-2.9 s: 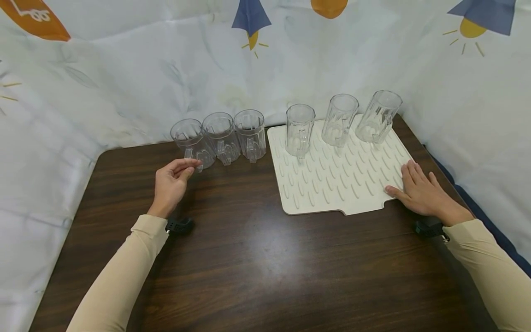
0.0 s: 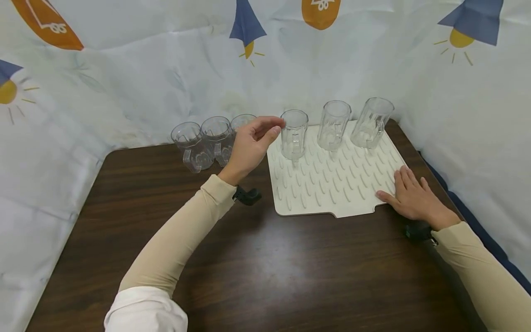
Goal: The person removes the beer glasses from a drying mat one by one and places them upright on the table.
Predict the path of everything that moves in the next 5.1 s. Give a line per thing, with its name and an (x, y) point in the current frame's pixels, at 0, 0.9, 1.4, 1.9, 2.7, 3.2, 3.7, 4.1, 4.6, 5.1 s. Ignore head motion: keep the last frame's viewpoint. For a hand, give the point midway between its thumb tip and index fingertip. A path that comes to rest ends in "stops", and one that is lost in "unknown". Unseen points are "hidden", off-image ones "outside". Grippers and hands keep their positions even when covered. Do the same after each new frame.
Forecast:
left hand: (273, 125) (330, 131) (345, 129) (358, 133) (364, 131) (367, 133) (366, 133) (366, 134) (373, 136) (378, 137)

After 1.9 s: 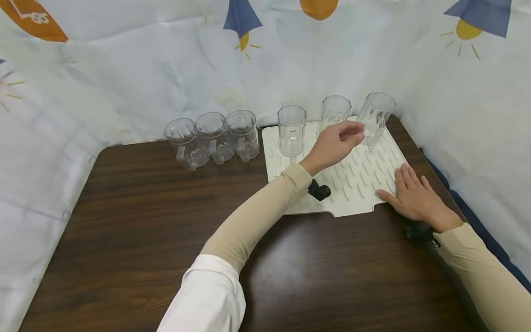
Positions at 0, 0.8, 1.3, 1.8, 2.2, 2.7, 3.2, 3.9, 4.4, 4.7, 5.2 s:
clear beer mug: (373, 119) (373, 119) (373, 119) (373, 119) (373, 119) (373, 119) (373, 119) (375, 122) (384, 124) (390, 126) (398, 131)
left hand: (359, 131) (365, 128) (368, 130) (367, 130) (367, 131) (374, 133) (379, 135) (378, 138) (385, 141) (391, 144) (402, 149)

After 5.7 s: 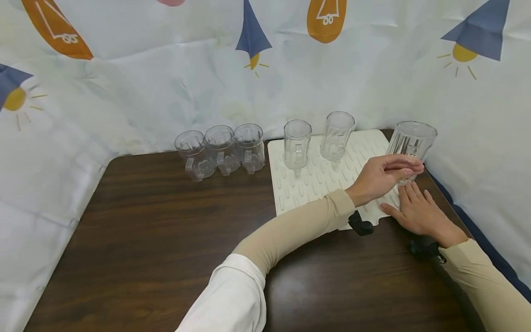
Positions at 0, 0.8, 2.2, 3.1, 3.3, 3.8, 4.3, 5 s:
clear beer mug: (408, 150) (399, 150) (376, 173) (350, 176) (344, 174) (335, 175) (327, 174) (324, 172)
left hand: (414, 167) (400, 172) (371, 202) (341, 208) (336, 205) (321, 203) (312, 200) (308, 197)

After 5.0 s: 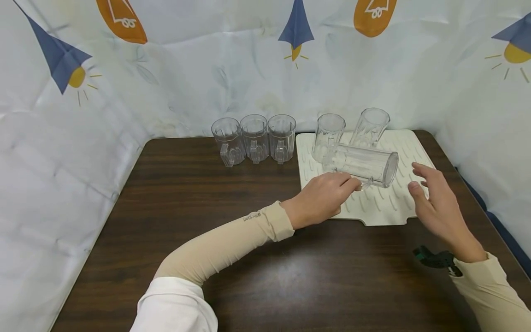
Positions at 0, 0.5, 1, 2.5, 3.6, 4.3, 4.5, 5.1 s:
clear beer mug: (361, 165) (359, 163) (347, 167) (336, 175) (345, 165) (345, 159) (342, 157) (333, 159)
left hand: (341, 189) (340, 190) (332, 198) (329, 205) (306, 182) (284, 175) (284, 180) (292, 185)
right hand: (407, 172) (398, 167) (382, 166) (354, 179) (363, 169) (364, 163) (361, 163) (353, 167)

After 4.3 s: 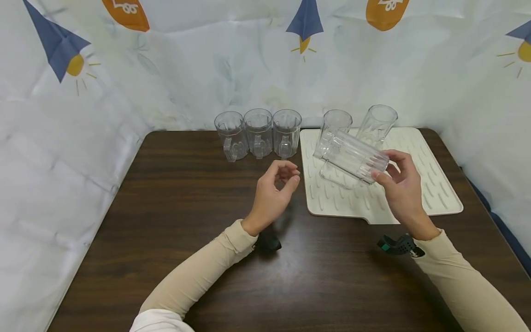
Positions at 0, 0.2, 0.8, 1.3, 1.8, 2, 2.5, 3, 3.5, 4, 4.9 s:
clear beer mug: (353, 157) (349, 155) (341, 157) (336, 159) (334, 160) (335, 159) (334, 160) (330, 158) (327, 155) (319, 149) (297, 150)
left hand: (290, 173) (290, 177) (298, 182) (301, 183) (308, 185) (309, 183) (308, 183) (304, 180) (299, 176) (292, 172) (273, 170)
right hand: (373, 161) (369, 162) (361, 165) (355, 168) (354, 169) (354, 169) (352, 169) (350, 167) (357, 163) (378, 158) (420, 162)

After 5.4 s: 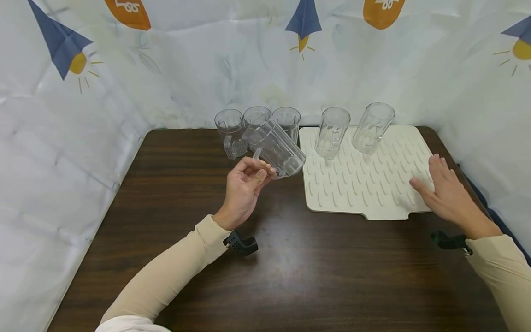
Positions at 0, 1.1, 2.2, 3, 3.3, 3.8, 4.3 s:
clear beer mug: (276, 149) (237, 157) (226, 161) stops
left hand: (258, 169) (224, 183) (213, 188) (213, 192) (212, 192) (211, 189) (189, 176)
right hand: (419, 168) (429, 184) unknown

